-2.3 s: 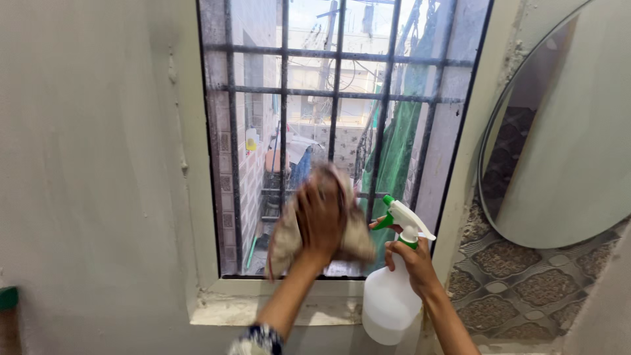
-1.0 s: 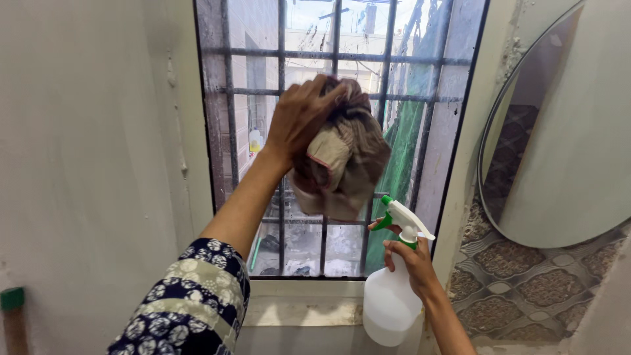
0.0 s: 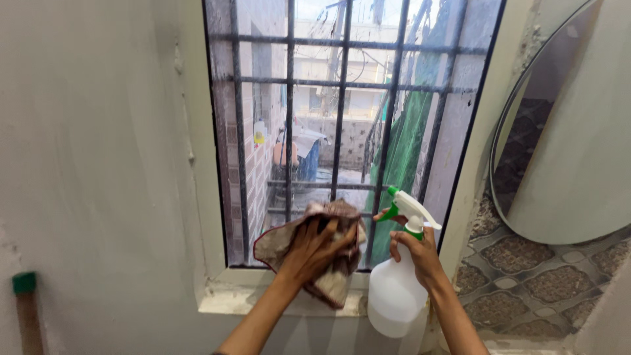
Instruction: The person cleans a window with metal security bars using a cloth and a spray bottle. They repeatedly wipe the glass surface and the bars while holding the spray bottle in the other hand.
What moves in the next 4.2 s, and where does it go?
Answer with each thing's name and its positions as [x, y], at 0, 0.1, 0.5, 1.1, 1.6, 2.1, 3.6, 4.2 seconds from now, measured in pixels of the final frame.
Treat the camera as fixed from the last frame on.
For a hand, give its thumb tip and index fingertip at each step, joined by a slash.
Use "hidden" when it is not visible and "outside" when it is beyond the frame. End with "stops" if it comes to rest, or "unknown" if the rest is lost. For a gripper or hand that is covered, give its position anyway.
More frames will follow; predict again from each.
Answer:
beige patterned cloth with red trim: [317, 248] [320, 233] [333, 178] [324, 279] [322, 162] [329, 225] [318, 252] [345, 167]
left hand: [342, 245]/[354, 224] [349, 222]/[359, 202] [363, 169]/[350, 133] [339, 266]/[353, 247] [342, 154]/[352, 121] [349, 221]/[354, 202] [339, 243]/[360, 235] [359, 161]/[372, 137]

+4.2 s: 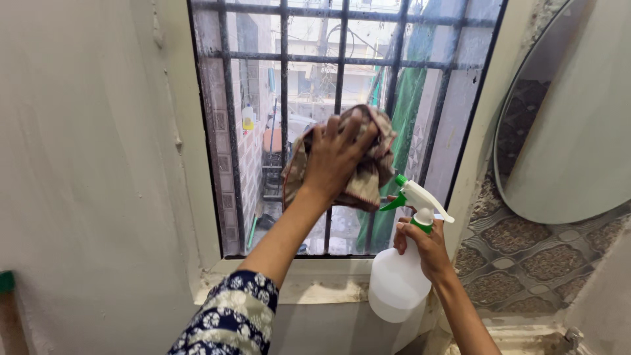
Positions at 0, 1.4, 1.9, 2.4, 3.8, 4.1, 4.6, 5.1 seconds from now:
beige patterned cloth with red trim: [343, 158] [326, 201] [303, 259] [332, 167] [314, 200] [311, 259] [321, 114] [328, 225]
left hand: [357, 151]/[372, 126] [334, 194]/[336, 176] [325, 248]/[350, 252] [334, 158]/[348, 133] [331, 199]/[331, 179] [321, 261]/[332, 244] [336, 109]/[361, 90] [343, 230]/[364, 210]

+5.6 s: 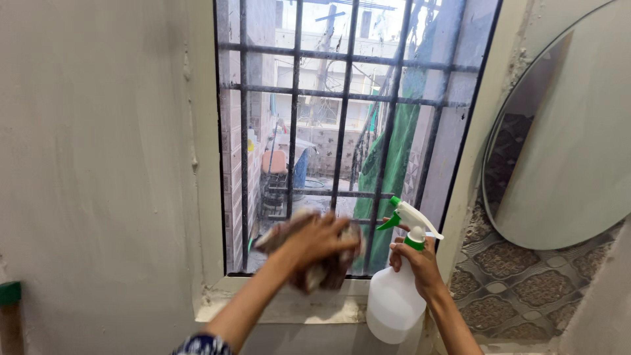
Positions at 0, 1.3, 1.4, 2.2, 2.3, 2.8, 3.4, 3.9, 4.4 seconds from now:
beige patterned cloth with red trim: [315, 250] [300, 222] [301, 168] [302, 275] [293, 276] [299, 168] [299, 272] [288, 169] [299, 259]
left hand: [335, 243]/[358, 243] [311, 227]/[340, 212] [311, 168]/[331, 150] [307, 268]/[315, 257] [307, 265]/[323, 257] [290, 162]/[298, 148] [304, 268]/[316, 258] [303, 166]/[325, 154] [306, 257]/[318, 243]

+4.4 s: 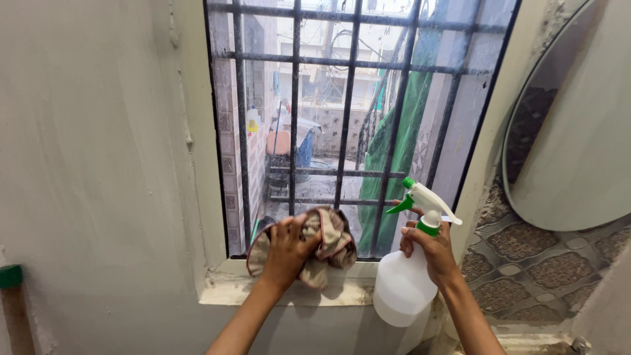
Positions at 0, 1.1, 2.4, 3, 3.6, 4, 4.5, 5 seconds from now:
beige patterned cloth with red trim: [304, 247] [323, 233] [319, 235] [291, 139] [316, 244] [294, 195] [321, 195] [309, 262]
left hand: [311, 244]/[324, 230] [329, 230]/[344, 216] [323, 235]/[339, 222] [300, 140]/[314, 127] [321, 243]/[336, 231] [308, 191]/[340, 196] [325, 190]/[338, 176] [317, 262]/[339, 263]

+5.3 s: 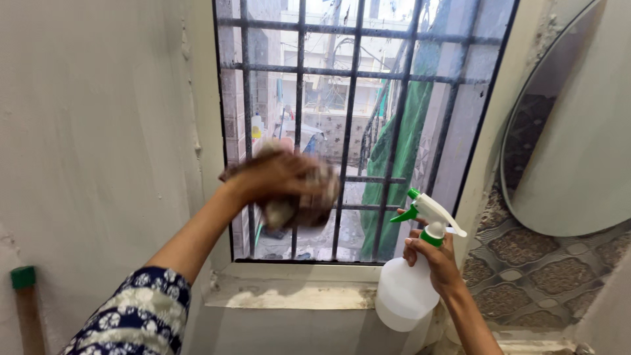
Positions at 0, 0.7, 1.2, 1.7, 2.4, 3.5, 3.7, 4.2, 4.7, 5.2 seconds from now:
beige patterned cloth with red trim: [288, 185] [317, 250] [295, 202] [313, 236] [271, 152] [289, 212] [285, 133] [318, 257] [280, 195] [324, 213]
left hand: [290, 189]/[322, 190] [317, 248]/[332, 239] [302, 195]/[329, 196] [313, 233]/[320, 223] [281, 161]/[295, 143] [302, 204]/[324, 211] [278, 134]/[281, 112] [322, 256]/[334, 244] [287, 188]/[313, 191] [324, 206]/[327, 193]

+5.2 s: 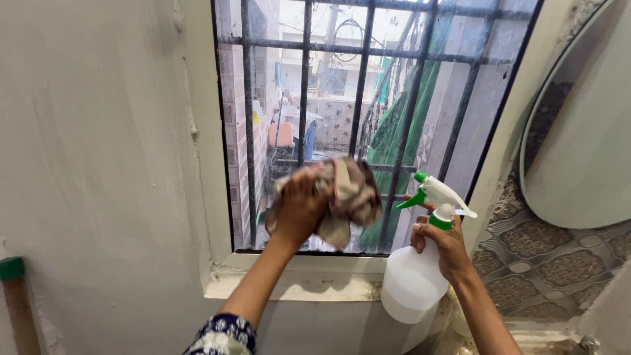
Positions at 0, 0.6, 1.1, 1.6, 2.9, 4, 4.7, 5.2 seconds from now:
beige patterned cloth with red trim: [327, 202] [307, 252] [322, 138] [315, 251] [313, 256] [315, 244] [283, 118] [320, 231]
left hand: [327, 194]/[330, 181] [313, 247]/[339, 256] [323, 141]/[319, 120] [314, 250]/[328, 241] [311, 254]/[324, 246] [314, 242]/[322, 233] [286, 118]/[300, 98] [319, 231]/[329, 218]

